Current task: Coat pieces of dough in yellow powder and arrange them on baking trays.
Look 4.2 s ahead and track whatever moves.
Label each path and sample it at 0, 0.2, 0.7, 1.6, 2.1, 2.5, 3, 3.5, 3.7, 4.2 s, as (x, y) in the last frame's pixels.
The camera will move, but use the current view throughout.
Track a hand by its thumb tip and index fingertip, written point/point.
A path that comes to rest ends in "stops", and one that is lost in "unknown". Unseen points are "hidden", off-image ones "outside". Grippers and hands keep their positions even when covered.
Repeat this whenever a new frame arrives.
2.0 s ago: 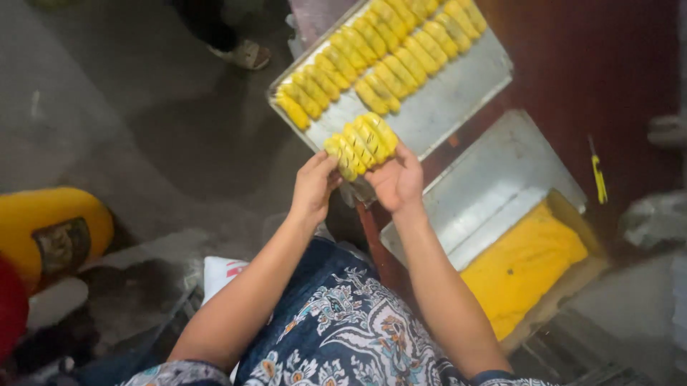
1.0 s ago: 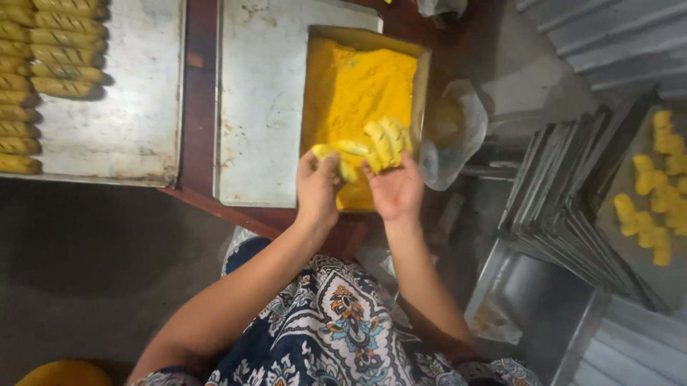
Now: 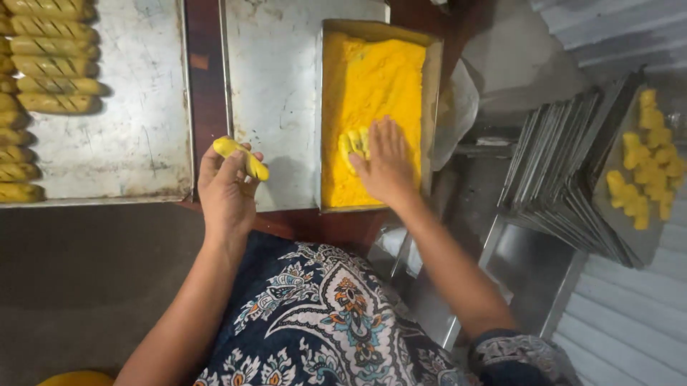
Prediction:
yellow scored dough roll: (242, 158) (244, 162) (250, 155) (360, 150) (375, 135) (358, 133) (338, 84) (341, 103) (341, 110) hidden
yellow scored dough roll: hidden hidden hidden (385, 135) (398, 133) (408, 131) (401, 141) (381, 124) stops
yellow scored dough roll: hidden hidden hidden (417, 133) (416, 125) (454, 129) (451, 137) (454, 136) (451, 138) (450, 142)
yellow scored dough roll: hidden hidden hidden (434, 132) (431, 127) (470, 133) (467, 139) (469, 140) (467, 141) (464, 144)
yellow scored dough roll: hidden hidden hidden (458, 132) (454, 129) (493, 137) (489, 143) (489, 144) (487, 145) (484, 148)
left hand: (237, 153)/(231, 143) (241, 156)/(232, 144) (245, 152)/(238, 139) (360, 122)/(373, 119) (400, 119)/(404, 108) (368, 122)/(375, 111) (358, 92)/(355, 76) (366, 155)/(367, 108) (366, 163)/(362, 113) (371, 144)/(362, 106)
right hand: (354, 156)/(377, 123) (335, 167)/(355, 129) (338, 163)/(355, 126) (481, 128)/(439, 102) (474, 128)/(442, 102) (505, 138)/(485, 114) (501, 141)/(482, 119) (500, 141)/(481, 119) (498, 141)/(479, 118) (496, 146)/(477, 123)

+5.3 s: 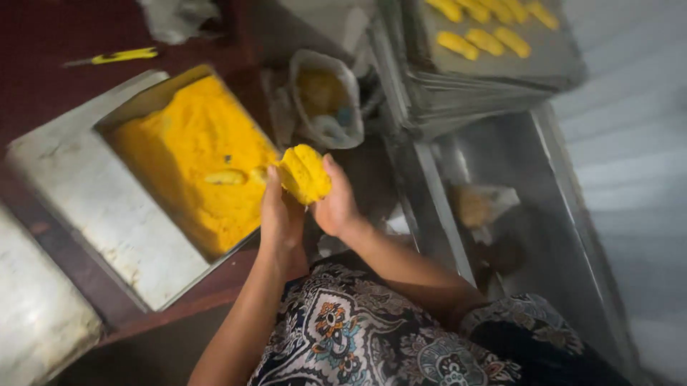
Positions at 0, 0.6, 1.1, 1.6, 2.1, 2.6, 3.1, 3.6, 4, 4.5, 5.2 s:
yellow scored dough roll: (292, 180) (379, 152) (508, 119) (538, 107) (543, 105) (568, 121) (553, 120) (503, 121) (503, 127) (490, 126) (437, 127)
yellow scored dough roll: (304, 175) (393, 151) (516, 125) (542, 109) (547, 109) (575, 121) (629, 88) (626, 90) (626, 97) (606, 101) (588, 159)
yellow scored dough roll: (316, 169) (409, 153) (524, 134) (605, 83) (597, 83) (597, 83) (597, 83) (597, 83) (597, 83) (597, 83) (580, 132)
gray metal baking tray: (496, 27) (496, 27) (496, 27) (496, 27) (496, 27) (496, 27) (496, 27) (496, 27) (496, 27) (621, 36) (615, 77)
left hand: (271, 170)/(291, 157) (394, 150)/(385, 137) (522, 120)/(515, 110) (553, 101)/(544, 90) (558, 99)/(551, 90) (576, 115)/(569, 110) (558, 112)/(553, 103) (505, 114)/(501, 104) (506, 118)/(501, 109) (494, 116)/(487, 108) (436, 117)/(431, 107)
right hand: (331, 157)/(301, 152) (439, 149)/(403, 134) (537, 131)/(527, 123) (617, 77)/(622, 68) (626, 94)/(660, 58) (581, 126)/(581, 111) (641, 82)/(639, 70) (627, 103)/(645, 73) (624, 91)/(632, 77) (628, 112)/(621, 111) (604, 175)/(588, 154)

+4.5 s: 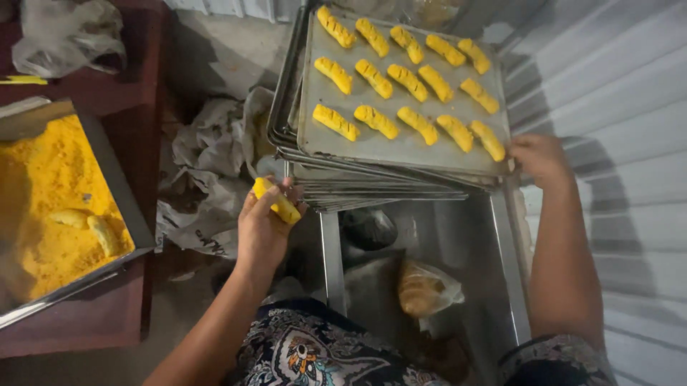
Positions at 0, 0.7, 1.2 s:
yellow scored dough roll: (276, 200) (218, 208) (135, 260)
yellow scored dough roll: (487, 140) (475, 207) (404, 256)
yellow scored dough roll: (455, 132) (442, 182) (378, 219)
gray metal baking tray: (401, 89) (411, 134) (388, 173)
left hand: (273, 191)/(272, 181) (210, 199)/(209, 188) (129, 250)/(135, 239)
right hand: (510, 151)/(507, 149) (493, 225)/(477, 201) (421, 291)/(418, 264)

